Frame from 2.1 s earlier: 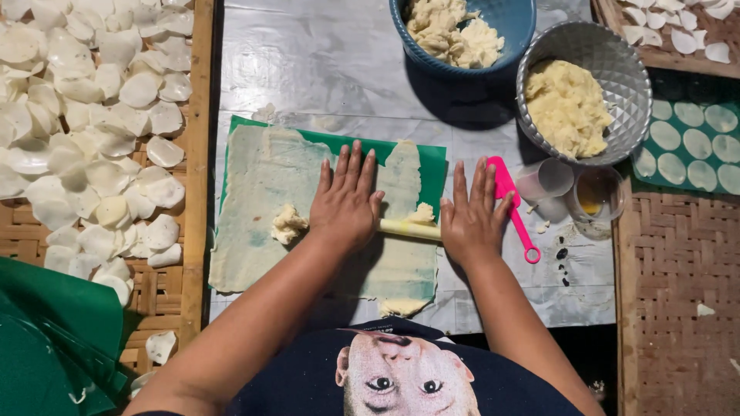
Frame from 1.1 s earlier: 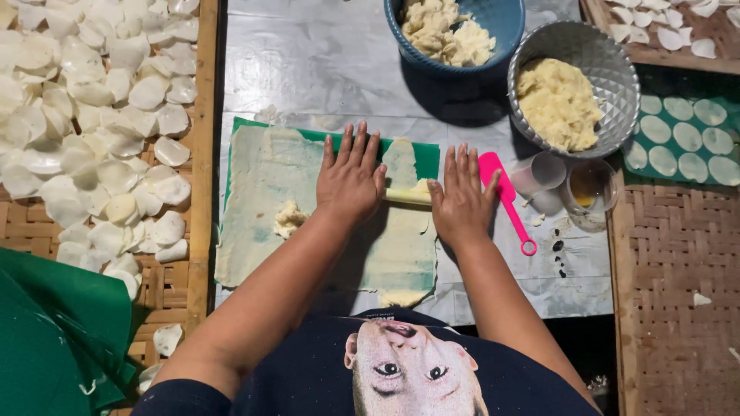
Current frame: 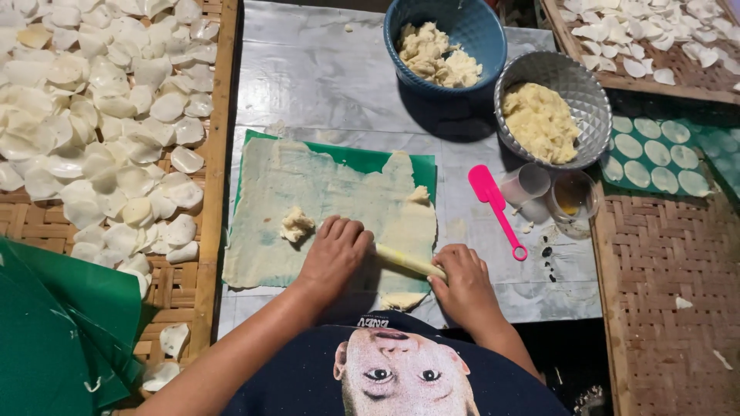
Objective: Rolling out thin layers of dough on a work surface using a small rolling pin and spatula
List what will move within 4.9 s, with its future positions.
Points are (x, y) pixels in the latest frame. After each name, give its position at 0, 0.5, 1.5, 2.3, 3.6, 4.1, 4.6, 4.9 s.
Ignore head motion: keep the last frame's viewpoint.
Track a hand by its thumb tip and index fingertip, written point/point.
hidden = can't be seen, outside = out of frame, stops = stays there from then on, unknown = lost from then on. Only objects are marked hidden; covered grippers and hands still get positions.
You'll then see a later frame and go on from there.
small pale yellow rolling pin: (393, 257) (397, 209) (392, 177) (388, 269) (388, 156) (389, 189) (382, 242) (386, 201)
left hand: (370, 246)/(367, 240) (369, 201)/(364, 196) (380, 131)/(362, 98) (347, 274)/(354, 254) (372, 106)/(356, 75) (372, 169)/(357, 134) (349, 237)/(350, 225) (357, 202)/(349, 189)
right hand: (429, 281)/(433, 265) (432, 229)/(433, 212) (415, 150)/(439, 119) (437, 293)/(435, 271) (414, 132)/(433, 122) (412, 185)/(440, 154) (421, 263)/(418, 243) (421, 222)/(424, 195)

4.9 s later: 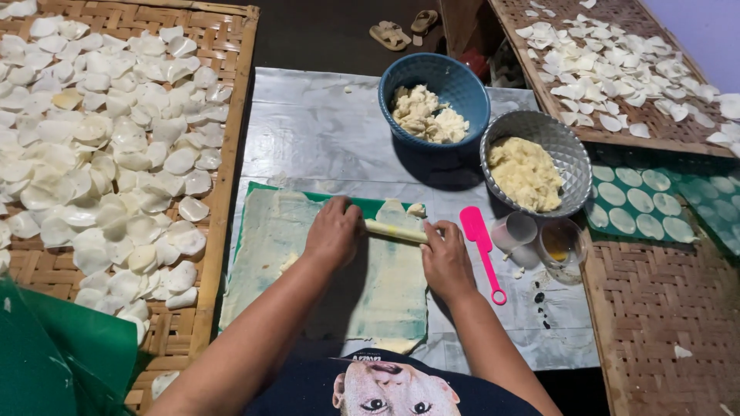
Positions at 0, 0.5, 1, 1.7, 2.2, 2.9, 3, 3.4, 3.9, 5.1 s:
small pale yellow rolling pin: (388, 230) (386, 194) (385, 199) (390, 232) (390, 235) (389, 245) (390, 221) (386, 202) (377, 211) (375, 206)
left hand: (363, 230)/(355, 219) (372, 162)/(361, 139) (376, 173)/(362, 146) (376, 214)/(364, 190) (378, 220)/(369, 195) (351, 238)/(355, 230) (358, 216)/(361, 209) (367, 165)/(350, 145) (359, 194)/(349, 164) (351, 163)/(342, 140)
right hand: (421, 248)/(423, 224) (408, 184)/(431, 172) (404, 198)/(437, 166) (416, 233)/(415, 227) (421, 228)/(422, 220) (425, 262)/(423, 246) (428, 244)/(419, 224) (418, 203)/(415, 202) (409, 211)/(426, 186) (417, 195)/(421, 189)

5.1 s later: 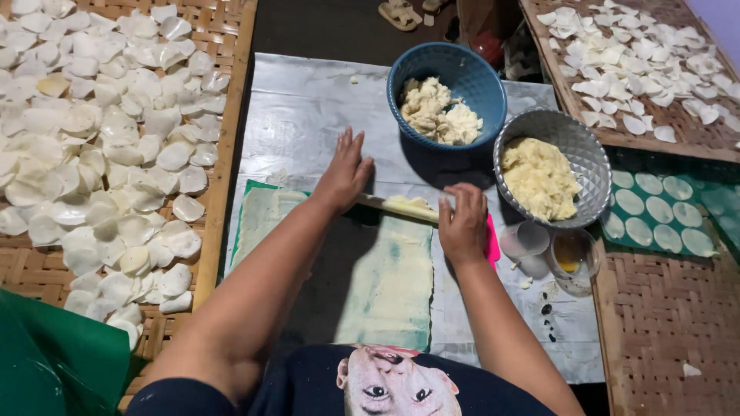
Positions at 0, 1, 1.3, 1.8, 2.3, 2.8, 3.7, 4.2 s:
small pale yellow rolling pin: (393, 207) (397, 257) (395, 226) (399, 228) (403, 258) (397, 272) (395, 334) (401, 278)
left hand: (370, 160)/(360, 133) (382, 244)/(371, 207) (382, 190)/(371, 160) (390, 194)/(373, 160) (388, 234)/(376, 201) (380, 265)/(374, 234) (361, 337)/(371, 318) (386, 282)/(389, 253)
right hand: (439, 198)/(443, 191) (418, 272)/(436, 238) (424, 210)/(441, 184) (423, 213)/(450, 184) (451, 234)/(459, 214) (433, 273)/(443, 244) (442, 353)/(436, 330) (437, 301)/(436, 274)

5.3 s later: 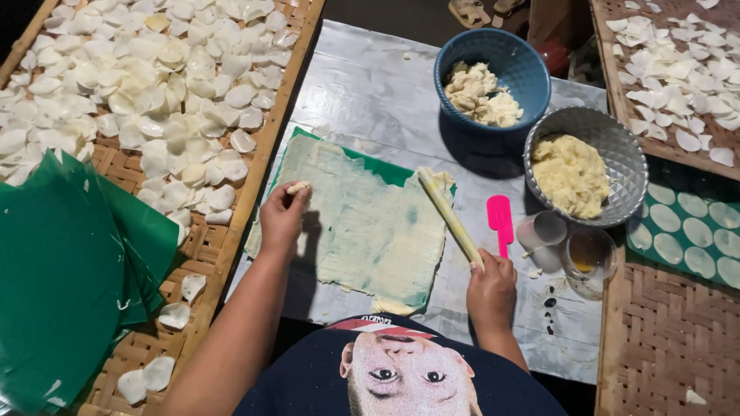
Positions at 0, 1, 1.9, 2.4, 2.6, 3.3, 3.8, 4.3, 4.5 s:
small lump of dough: (297, 190) (385, 241) (400, 250) (368, 234) (374, 237) (412, 243) (404, 249) (383, 252) (365, 244)
crumbly white dough scrap: hidden hidden hidden (555, 302) (551, 309) (538, 334) stops
left hand: (306, 190)/(302, 185) (386, 237)/(385, 221) (401, 251)/(403, 243) (379, 237)/(381, 239) (383, 240)/(388, 229) (397, 211)/(416, 201) (405, 254)/(406, 246) (393, 258)/(393, 254) (376, 246)/(374, 245)
right hand: (472, 268)/(478, 252) (403, 244)/(398, 243) (412, 263)/(417, 259) (543, 296)/(547, 297) (566, 291)/(557, 277) (457, 207)/(469, 182) (482, 255)/(473, 240) (396, 259)/(391, 255) (390, 255)/(387, 249)

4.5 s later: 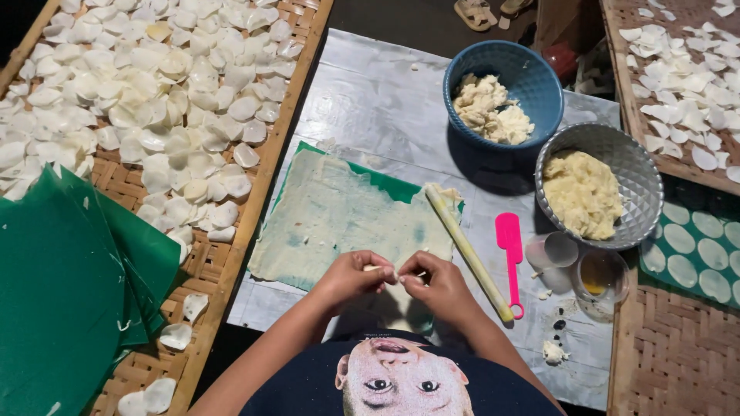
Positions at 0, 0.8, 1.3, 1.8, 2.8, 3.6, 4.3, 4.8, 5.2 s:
small pale yellow rolling pin: (469, 254) (469, 254) (468, 242) (462, 233) (403, 199) (395, 207) (413, 225) (396, 248) (406, 259)
small lump of dough: (379, 270) (354, 173) (364, 173) hidden hidden hidden (374, 195) stops
small oblong dough piece: (404, 278) (393, 184) (393, 184) (397, 187) hidden (404, 198) stops
left hand: (390, 273)/(388, 269) (357, 175)/(356, 169) (358, 180)/(363, 151) (395, 187)/(393, 183) (379, 156)/(367, 127) (370, 171)/(360, 143) (392, 231)/(388, 199) (367, 253)/(373, 240) (368, 196)/(378, 187)
right hand: (405, 283)/(402, 276) (422, 192)/(421, 186) (464, 244)/(469, 227) (459, 241)/(464, 223) (415, 168)/(429, 150) (407, 184)/(426, 161) (425, 238)/(448, 208) (428, 274)/(423, 261) (417, 264)/(415, 253)

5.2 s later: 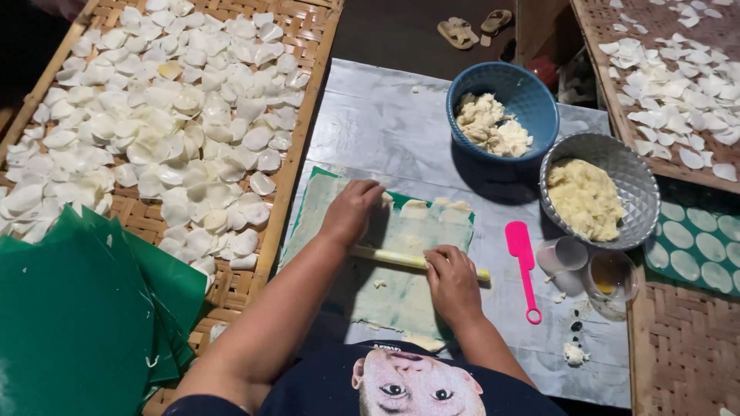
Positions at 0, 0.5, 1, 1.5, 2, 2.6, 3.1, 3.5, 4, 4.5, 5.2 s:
small pale yellow rolling pin: (414, 262) (417, 264) (410, 191) (397, 199) (395, 180) (395, 183) (396, 208) (393, 218) (394, 217) (397, 196) (400, 184)
left hand: (374, 200)/(384, 192) (384, 202)/(383, 197) (368, 164)/(366, 153) (362, 183)/(351, 154) (365, 150)/(355, 123) (370, 152)/(359, 128) (365, 189)/(362, 167) (383, 181)/(381, 176) (377, 200)/(392, 178) (374, 172)/(369, 150) (384, 144)/(372, 114)
right hand: (427, 266)/(424, 255) (427, 273)/(426, 257) (420, 204)/(415, 186) (425, 195)/(435, 166) (418, 166)/(433, 137) (420, 170)/(432, 146) (407, 220)/(418, 189) (401, 242)/(413, 209) (413, 238)/(416, 212) (418, 209)/(418, 186) (421, 173)/(443, 150)

